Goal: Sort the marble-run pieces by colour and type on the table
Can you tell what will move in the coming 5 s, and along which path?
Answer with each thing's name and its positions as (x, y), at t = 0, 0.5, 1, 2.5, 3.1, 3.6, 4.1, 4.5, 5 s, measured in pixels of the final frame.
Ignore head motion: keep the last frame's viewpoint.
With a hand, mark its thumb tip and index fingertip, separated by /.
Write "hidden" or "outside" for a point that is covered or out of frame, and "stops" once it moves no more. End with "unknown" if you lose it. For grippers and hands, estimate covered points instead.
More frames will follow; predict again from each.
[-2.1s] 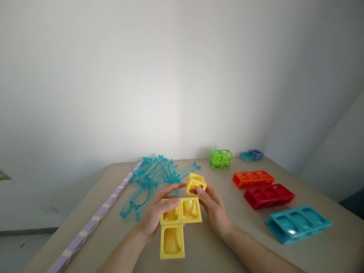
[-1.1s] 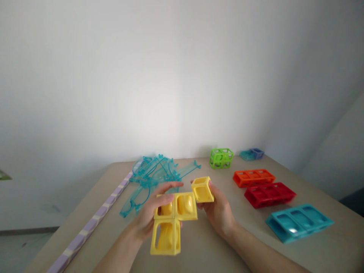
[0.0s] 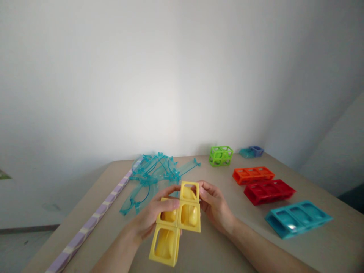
yellow cube block assembly: (178, 220) (182, 225) (181, 224) (182, 219) (166, 203) (180, 193) (183, 194) (183, 192) (183, 191)
left hand: (181, 203)/(186, 189) (184, 210)/(187, 192) (184, 206)/(186, 191) (180, 200)/(190, 196) (152, 179)/(175, 178) (165, 179)/(174, 177) (167, 188)/(173, 184) (169, 187)/(175, 182) (171, 189)/(175, 183)
right hand: (198, 188)/(195, 193) (198, 186)/(188, 194) (201, 191)/(187, 190) (182, 244)/(185, 202) (191, 204)/(190, 180) (194, 188)/(185, 187) (199, 188)/(193, 187) (199, 187)/(193, 185) (199, 186)/(196, 186)

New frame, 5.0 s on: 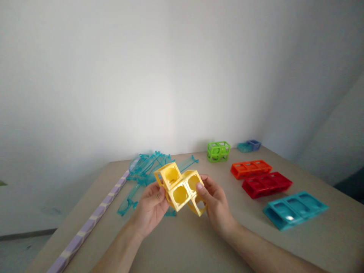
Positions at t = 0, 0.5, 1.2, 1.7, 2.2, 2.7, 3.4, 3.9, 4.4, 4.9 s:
yellow cube block assembly: (180, 189) (173, 185) (172, 188) (167, 192) (179, 198) (179, 187) (168, 183) (173, 184) (175, 183) (178, 186)
left hand: (168, 187)/(172, 181) (168, 186)/(170, 182) (165, 183)/(171, 184) (163, 182)/(168, 180) (162, 177)/(165, 170) (177, 188)/(167, 167) (167, 183)/(157, 168) (175, 185)/(163, 177) (177, 186)/(162, 176) (178, 189)/(164, 181)
right hand: (197, 183)/(194, 183) (206, 171)/(203, 172) (206, 174)/(198, 178) (203, 180)/(197, 180) (193, 188)/(188, 200) (203, 176)/(191, 181) (198, 177)/(193, 183) (193, 183)/(191, 176) (193, 186)/(191, 176) (198, 180)/(191, 176)

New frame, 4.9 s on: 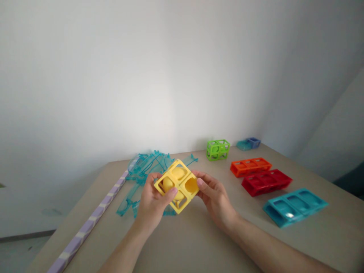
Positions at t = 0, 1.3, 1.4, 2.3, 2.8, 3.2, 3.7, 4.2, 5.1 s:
yellow cube block assembly: (177, 185) (174, 181) (174, 181) (181, 184) (182, 186) (180, 193) (184, 193) (197, 185) (227, 156)
left hand: (177, 188)/(163, 180) (173, 184)/(163, 181) (173, 183)/(163, 180) (175, 187)/(167, 186) (178, 187)/(167, 174) (183, 194)/(176, 180) (187, 200)/(178, 180) (189, 206)/(181, 176) (185, 200)/(182, 180)
right hand: (197, 179)/(190, 175) (195, 184)/(190, 176) (194, 184)/(190, 175) (191, 190)/(197, 171) (191, 185)/(187, 178) (189, 188)/(185, 179) (196, 189)/(190, 177) (207, 182)/(202, 169) (223, 156)/(234, 139)

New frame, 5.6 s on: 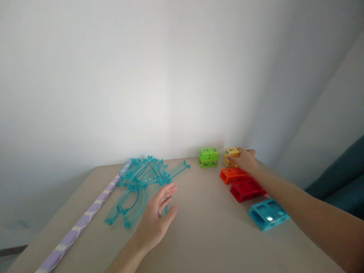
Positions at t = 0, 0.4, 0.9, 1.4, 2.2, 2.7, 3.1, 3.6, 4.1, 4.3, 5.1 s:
left hand: (176, 204)/(174, 185) (176, 204)/(175, 187) (176, 205)/(176, 189) (177, 206)/(178, 191) (174, 203)/(178, 195) (174, 204)/(177, 196) (174, 206)/(177, 197) (175, 208)/(178, 198) (175, 208)/(179, 199) (175, 209)/(179, 201) (160, 199)/(168, 201)
right hand: (228, 156)/(235, 152) (225, 154)/(237, 149) (229, 158)/(228, 150) (232, 158)/(228, 147) (244, 181)/(241, 178) (247, 184)/(243, 177) (247, 185)/(242, 182) (249, 184)/(243, 181) (249, 184)/(243, 182) (248, 179)/(243, 174) (182, 205)/(175, 201)

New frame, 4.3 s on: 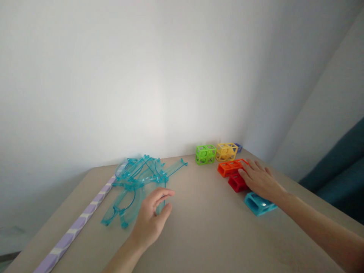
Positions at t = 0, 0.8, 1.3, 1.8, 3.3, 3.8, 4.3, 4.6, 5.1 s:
purple and white striped roll: (85, 215) (85, 215) (85, 215) (85, 215) (56, 215) (63, 228) (39, 245) stops
clear teal straight track: (160, 206) (160, 206) (160, 206) (160, 206) (160, 206) (160, 206) (160, 206) (162, 192) (157, 203)
left hand: (171, 203)/(175, 195) (156, 194)/(163, 195) (157, 200)/(164, 191) (162, 201)/(156, 184) (60, 218)/(57, 230) (51, 235)/(46, 250) (170, 193)/(162, 185) (164, 194)/(159, 183) (160, 193)/(157, 177)
right hand: (243, 172)/(239, 167) (179, 200)/(172, 196) (183, 186)/(177, 183) (184, 188)/(176, 175) (181, 194)/(174, 181) (182, 194)/(174, 182) (185, 192)/(176, 182) (182, 185)/(172, 171) (181, 182)/(174, 179)

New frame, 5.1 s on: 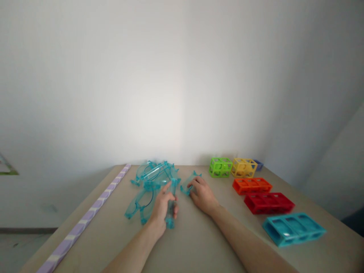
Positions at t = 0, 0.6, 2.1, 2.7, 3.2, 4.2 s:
clear teal straight track: (172, 205) (175, 207) (180, 210) (185, 206) (183, 204) (181, 218)
clear teal straight track: (191, 182) (185, 200) (191, 211) (192, 208) (201, 202) (190, 216)
left hand: (175, 196)/(172, 182) (182, 189)/(178, 180) (187, 194)/(184, 184) (188, 198)/(190, 187) (187, 196)/(189, 186) (186, 193)/(183, 189)
right hand: (194, 191)/(188, 187) (198, 208)/(190, 205) (188, 197)/(188, 202) (191, 194)/(191, 201) (199, 188)/(197, 193) (188, 198)/(189, 205)

